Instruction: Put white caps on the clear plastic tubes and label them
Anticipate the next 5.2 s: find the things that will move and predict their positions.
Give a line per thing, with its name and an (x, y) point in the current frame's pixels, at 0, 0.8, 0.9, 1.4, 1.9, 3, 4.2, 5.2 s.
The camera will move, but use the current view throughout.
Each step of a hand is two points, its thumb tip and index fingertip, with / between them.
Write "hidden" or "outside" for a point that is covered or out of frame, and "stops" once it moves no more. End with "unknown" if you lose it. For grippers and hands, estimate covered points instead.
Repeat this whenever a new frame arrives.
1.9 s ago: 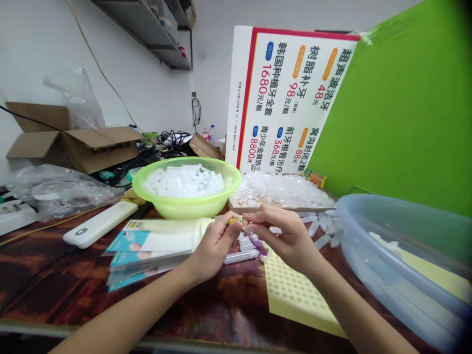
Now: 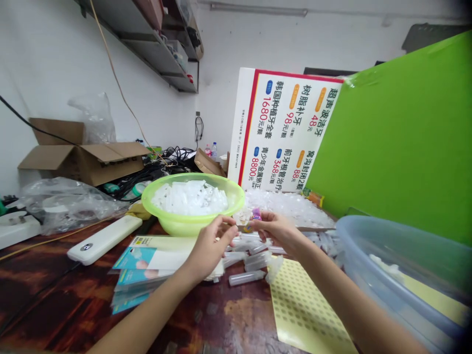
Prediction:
left hand: (241, 228)/(239, 228) (235, 225)/(234, 233) (233, 223)/(232, 231) (234, 225)/(232, 233) (234, 226)/(233, 235) (245, 246)/(243, 247) (253, 240)/(236, 237) (293, 338)/(297, 333)
right hand: (248, 223)/(251, 226) (233, 226)/(231, 226) (234, 226)/(231, 224) (236, 225)/(230, 227) (246, 213)/(243, 211) (264, 233)/(262, 234) (269, 229)/(268, 233) (285, 224)/(282, 226)

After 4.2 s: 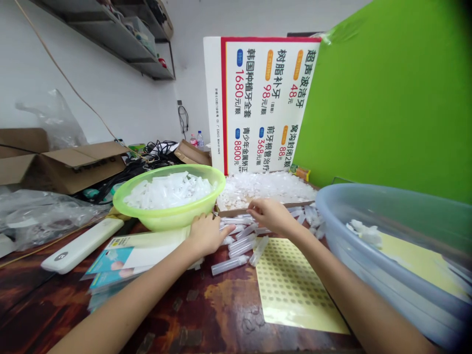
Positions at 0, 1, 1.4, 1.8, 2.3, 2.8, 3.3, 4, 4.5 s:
left hand: (234, 224)/(220, 223) (266, 311)/(271, 306) (267, 310)/(266, 307) (267, 327)/(271, 296) (247, 282)/(257, 271) outside/(281, 326) (276, 341)/(275, 316) (207, 244)/(200, 245) (181, 259)/(175, 253)
right hand: (250, 211)/(250, 215) (265, 203)/(264, 205) unknown

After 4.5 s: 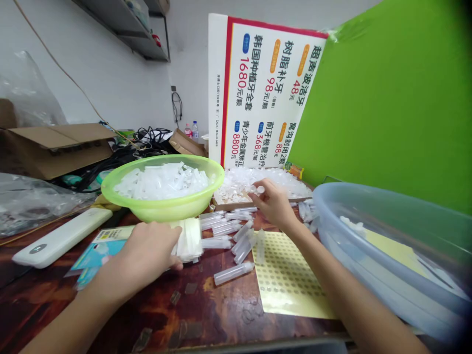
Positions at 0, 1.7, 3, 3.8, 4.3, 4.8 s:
teal and white packaging bag: (125, 246) (160, 182) (187, 200) (176, 184) (189, 211) (185, 210)
pair of clear plastic tubes: (258, 190) (259, 208) (241, 230) (227, 230) (244, 238) (233, 215)
left hand: (179, 253)/(172, 246) (187, 196)/(153, 159) (195, 207)/(210, 201) (180, 199)/(198, 181) (203, 220)/(220, 202) (196, 213)/(211, 199)
right hand: (252, 193)/(253, 189) (251, 213)/(256, 194) (240, 234)/(246, 221) (222, 245)/(217, 257) (234, 241)/(229, 231) (241, 235)/(242, 226)

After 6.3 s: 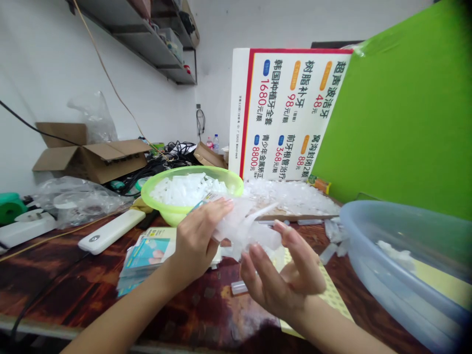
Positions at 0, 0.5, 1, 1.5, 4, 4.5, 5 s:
teal and white packaging bag: (232, 218) (231, 218) (223, 217) (230, 222) (95, 234) stops
teal and white packaging bag: (155, 249) (155, 249) (155, 249) (155, 249) (155, 249) (176, 242) (197, 161)
pair of clear plastic tubes: hidden hidden hidden hidden (297, 195) (256, 226) (265, 212)
left hand: (224, 229)/(235, 207) (229, 235)/(241, 217) (224, 219)/(231, 206) (225, 225)/(238, 208) (180, 269)/(191, 238) (162, 253)/(176, 244) (183, 188)/(185, 162)
right hand: (253, 249)/(241, 254) (248, 250)/(232, 242) (240, 246)/(228, 229) (254, 243)/(230, 229) (291, 198)/(287, 198) (250, 226)/(251, 223) (258, 213)/(262, 212)

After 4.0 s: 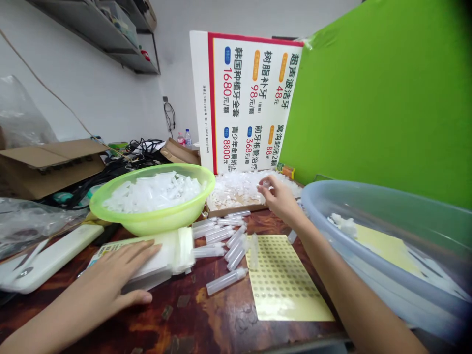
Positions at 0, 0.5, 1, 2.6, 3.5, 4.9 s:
teal and white packaging bag: (136, 256) (134, 259) (137, 164) (201, 213) (166, 218) hidden
pair of clear plastic tubes: (264, 185) (230, 220) (235, 205) hidden hidden hidden
left hand: (147, 284)/(159, 247) (121, 273)/(140, 257) (130, 193)/(118, 162) (199, 223)/(216, 202) (200, 233)/(212, 209) unknown
right hand: (259, 188)/(256, 188) (224, 221)/(225, 218) (229, 207)/(232, 206) unknown

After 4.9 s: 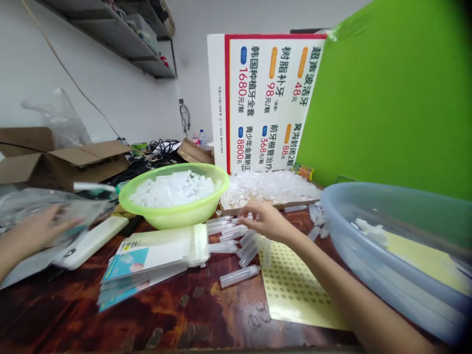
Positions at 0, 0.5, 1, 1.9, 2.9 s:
teal and white packaging bag: (151, 254) (151, 254) (160, 247) hidden (214, 211)
pair of clear plastic tubes: hidden (238, 206) (287, 197) (260, 199) (250, 245)
right hand: (240, 220)/(239, 221) (234, 211)/(236, 215) (290, 202)/(283, 198) (256, 204)/(255, 200) (238, 243)/(230, 236)

